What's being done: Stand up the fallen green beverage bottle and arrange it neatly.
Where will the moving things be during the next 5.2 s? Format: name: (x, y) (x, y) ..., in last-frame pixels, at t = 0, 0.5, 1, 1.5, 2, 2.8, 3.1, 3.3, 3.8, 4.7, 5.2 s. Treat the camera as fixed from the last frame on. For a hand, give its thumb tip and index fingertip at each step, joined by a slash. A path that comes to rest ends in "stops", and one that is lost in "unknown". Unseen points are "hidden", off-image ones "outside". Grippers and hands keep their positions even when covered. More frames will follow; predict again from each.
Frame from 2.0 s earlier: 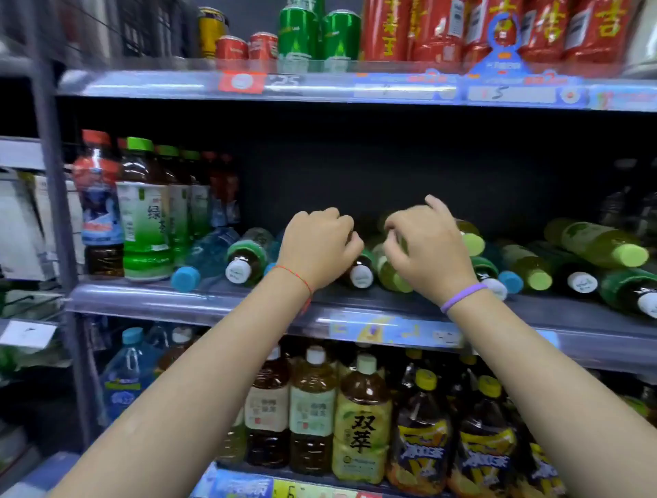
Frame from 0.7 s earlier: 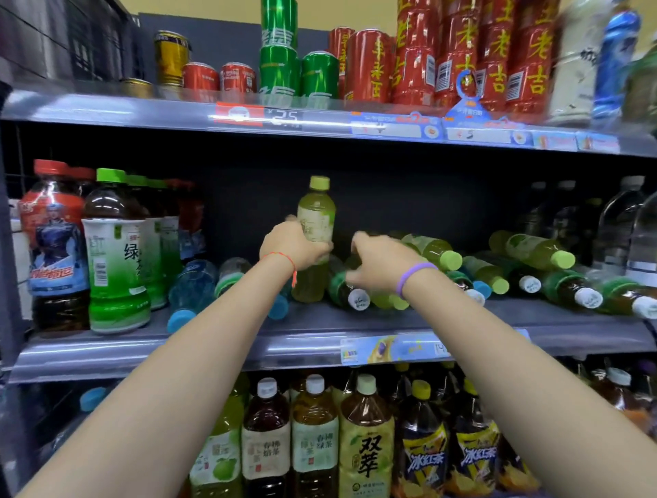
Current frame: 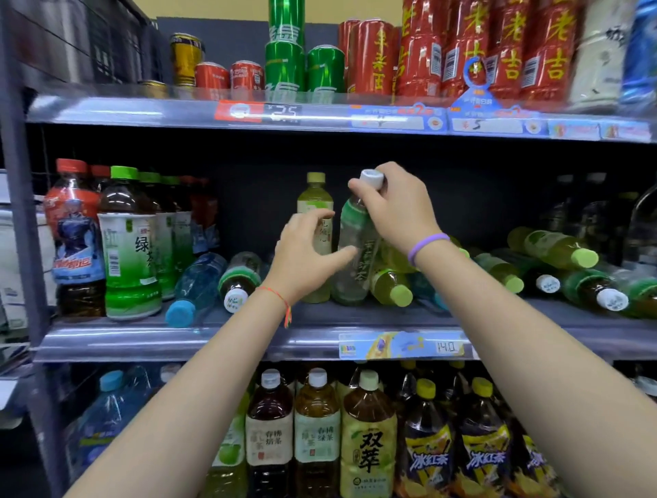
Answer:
white-capped jasmine tea bottle: (357, 241) (315, 245) (291, 241) stops
yellow-green plum drink bottle: (374, 259) (374, 259) (368, 243) (363, 231) (359, 222) (351, 221) stops
yellow-green plum drink bottle: (390, 284) (390, 284) (390, 284) (390, 284) (390, 284) (375, 280) (384, 252) (392, 239) (361, 223) (348, 236) (348, 236)
blue drink bottle: hidden hidden hidden hidden (420, 282) (420, 282) (420, 282) (420, 282) (420, 282) (406, 270) (430, 218)
left hand: (355, 249)/(336, 217) (332, 245)/(306, 236) (310, 244)/(275, 235) (337, 245)/(334, 226) (355, 272)/(341, 223) (366, 285)/(353, 271) (368, 279)/(352, 253) (379, 282)/(352, 253) (376, 265)/(332, 220) (450, 306)/(433, 278) (429, 215)/(413, 201)
right hand: (353, 179)/(369, 188) (345, 208)/(347, 215) (319, 285)/(334, 253) (346, 262)/(359, 247) (345, 174)/(364, 175) (385, 292)/(386, 273) (392, 232)/(404, 222) (394, 186)/(404, 188) (398, 185)/(398, 208) (427, 257)/(443, 249) (435, 199)/(448, 198)

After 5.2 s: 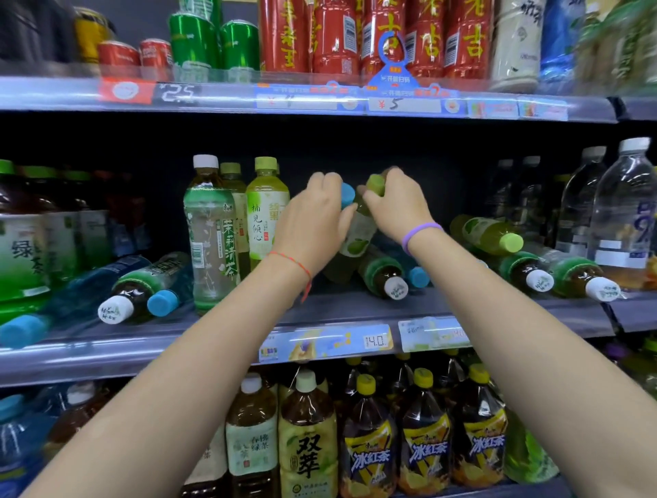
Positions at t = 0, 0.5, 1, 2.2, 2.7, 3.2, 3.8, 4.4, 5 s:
blue drink bottle: (343, 205) (322, 224) (327, 207) (316, 229) stops
white-capped jasmine tea bottle: (381, 272) (381, 272) (381, 272) (405, 270) (429, 225) (420, 226) (417, 224) (406, 229) (400, 227)
blue drink bottle: (408, 266) (408, 266) (408, 266) (408, 266) (408, 266) (408, 266) (458, 207) (408, 193) (375, 174)
left hand: (352, 203)/(335, 189) (337, 186)/(339, 150) (333, 217)/(335, 155) (386, 269)/(390, 252) (413, 246)/(392, 205) (413, 232)/(390, 191) (423, 206)/(387, 175) (412, 228)/(385, 177) (405, 239)/(390, 195)
right hand: (362, 186)/(377, 185) (348, 174)/(365, 172) (341, 211)/(364, 199) (396, 286)/(400, 272) (429, 204)/(437, 193) (420, 251)/(425, 242) (445, 189)/(447, 185) (403, 155)/(401, 159) (381, 214)/(377, 227)

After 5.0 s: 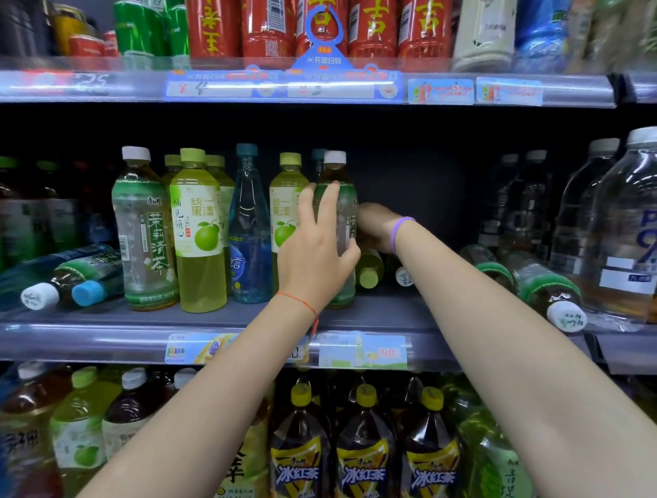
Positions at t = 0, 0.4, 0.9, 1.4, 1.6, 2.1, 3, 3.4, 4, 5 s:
yellow-green plum drink bottle: (370, 268) (394, 252) (432, 228) (430, 230) (438, 225) (435, 211) (435, 211) (435, 211) (435, 211) hidden
white-capped jasmine tea bottle: (401, 271) (401, 271) (401, 271) (420, 273) (416, 265) (431, 251) (383, 217) (375, 215) (375, 222) (375, 222)
yellow-green plum drink bottle: (449, 254) (449, 254) (449, 254) hidden hidden hidden (417, 264) (418, 269) (438, 233) (414, 219)
white-capped jasmine tea bottle: (487, 267) (487, 267) (487, 267) (487, 267) (487, 267) (487, 267) (487, 267) (487, 267) (487, 267) (501, 295)
left hand: (348, 241)/(331, 191) (359, 251)/(357, 251) (398, 258)/(377, 204) (406, 241)/(358, 207) (387, 257)/(383, 206) (382, 275)/(373, 261) (386, 272)/(407, 219) (386, 276)/(388, 272) (439, 271)/(421, 221) (436, 274)/(430, 271)
right hand: (336, 212)/(331, 226) (362, 269)/(366, 251) (410, 169)/(413, 168) (416, 260)/(408, 260) (410, 280)/(401, 270) (424, 242)/(430, 226) (406, 293)/(402, 280) (416, 290)/(411, 274) (448, 171)/(453, 165) (483, 302)/(484, 298)

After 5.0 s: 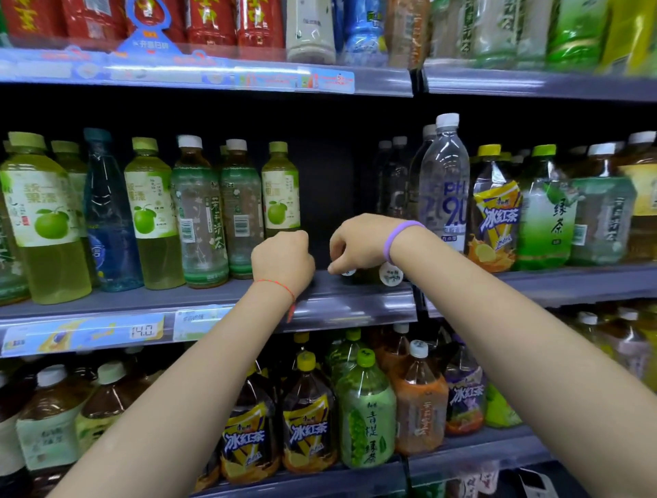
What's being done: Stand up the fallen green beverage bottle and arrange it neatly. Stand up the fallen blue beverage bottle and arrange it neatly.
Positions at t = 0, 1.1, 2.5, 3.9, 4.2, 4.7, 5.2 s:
white-capped jasmine tea bottle: (8, 246) (8, 246) (8, 246) (8, 246) (8, 246) (8, 246) outside
yellow-green plum drink bottle: (43, 219) (43, 219) (43, 219) (43, 219) (43, 219) (43, 219) (29, 210)
white-capped jasmine tea bottle: (198, 213) (198, 213) (198, 213) (189, 199) (202, 204) (219, 207) (219, 211)
yellow-green plum drink bottle: (280, 195) (280, 195) (280, 195) (277, 206) (283, 205) (293, 205) (293, 205)
white-capped jasmine tea bottle: (351, 262) (337, 207) (331, 190) (331, 190) (331, 190) (331, 190) hidden
white-capped jasmine tea bottle: (389, 267) (389, 267) (369, 205) (361, 205) (361, 205) (361, 205) hidden
left hand: (301, 248)/(299, 247) (349, 231)/(309, 233) (316, 235)/(311, 232) (236, 225)/(215, 186) (212, 249)/(174, 203) (190, 234)/(184, 212) outside
right hand: (329, 269)/(337, 266) (361, 250)/(373, 228) (353, 203)/(388, 188) (274, 236)/(292, 212) (262, 226)/(296, 214) (216, 213)/(218, 190) (18, 263)/(19, 236)

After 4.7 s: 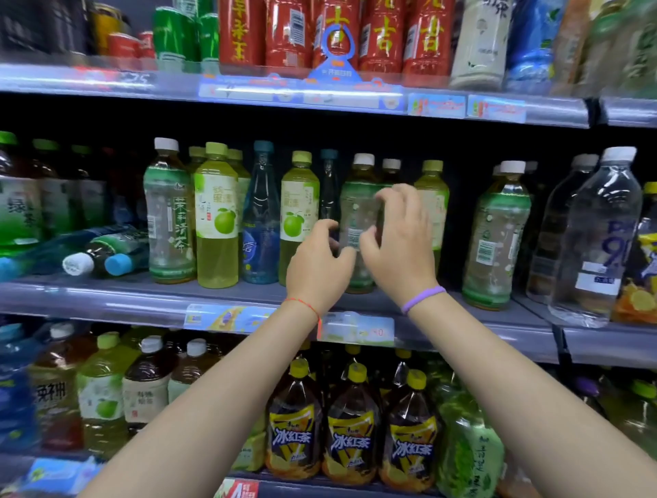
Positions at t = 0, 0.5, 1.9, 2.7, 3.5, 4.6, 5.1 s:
white-capped jasmine tea bottle: (169, 213) (173, 199) (135, 201) stops
white-capped jasmine tea bottle: (106, 253) (106, 253) (95, 246) (23, 201) (118, 243) (84, 240) (53, 198)
blue drink bottle: (128, 261) hidden (127, 243) (125, 204) (117, 207) (119, 206) (112, 206)
left hand: (342, 245)/(335, 223) (167, 234)/(161, 205) (115, 266)/(113, 237) (69, 155)/(69, 136) (169, 234)/(169, 229) (153, 244)/(152, 221) (150, 226)/(130, 189)
right hand: (372, 229)/(375, 207) (207, 252)/(207, 229) (170, 273)/(148, 256) (129, 125)/(164, 134) (126, 195)/(161, 146) (141, 226)/(150, 188) (135, 227)/(139, 185)

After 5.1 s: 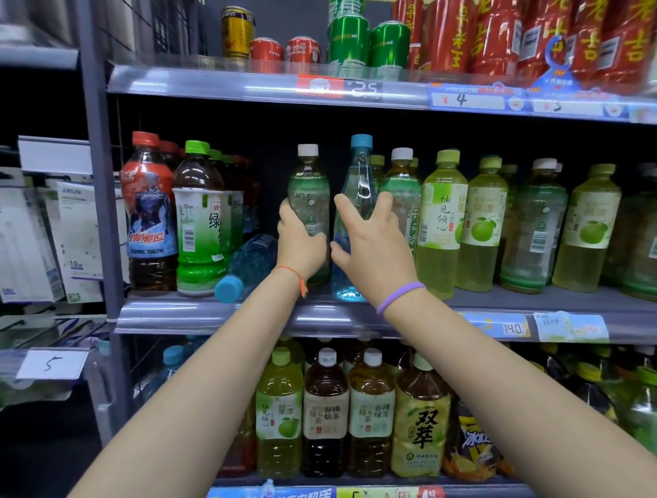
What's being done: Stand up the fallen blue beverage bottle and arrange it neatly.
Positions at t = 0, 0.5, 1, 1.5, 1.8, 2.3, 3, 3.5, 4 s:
white-capped jasmine tea bottle: (309, 214) (314, 208) (267, 201) (267, 201) (267, 201) (267, 201) (290, 212) (300, 217) (332, 222)
blue drink bottle: (356, 219) (350, 216) (341, 214) (341, 214) (341, 214) (344, 220) (307, 216) (254, 205) (256, 214)
blue drink bottle: (246, 267) (246, 267) (266, 238) (285, 211) (292, 216) (261, 207) (264, 201) stops
left hand: (322, 237)/(290, 200) (308, 241)/(299, 212) (264, 268)/(263, 245) (268, 220)/(258, 184) (306, 267)/(274, 226) (269, 259)/(281, 207) (332, 257)/(286, 201) (268, 255)/(277, 224) (313, 255)/(314, 228)
right hand: (338, 239)/(343, 196) (353, 247)/(342, 222) (266, 280)/(264, 253) (259, 223)/(294, 213) (271, 213)/(304, 220) (337, 220)/(342, 177) (295, 210)/(289, 171) (294, 240)/(339, 210) (321, 245)/(364, 205)

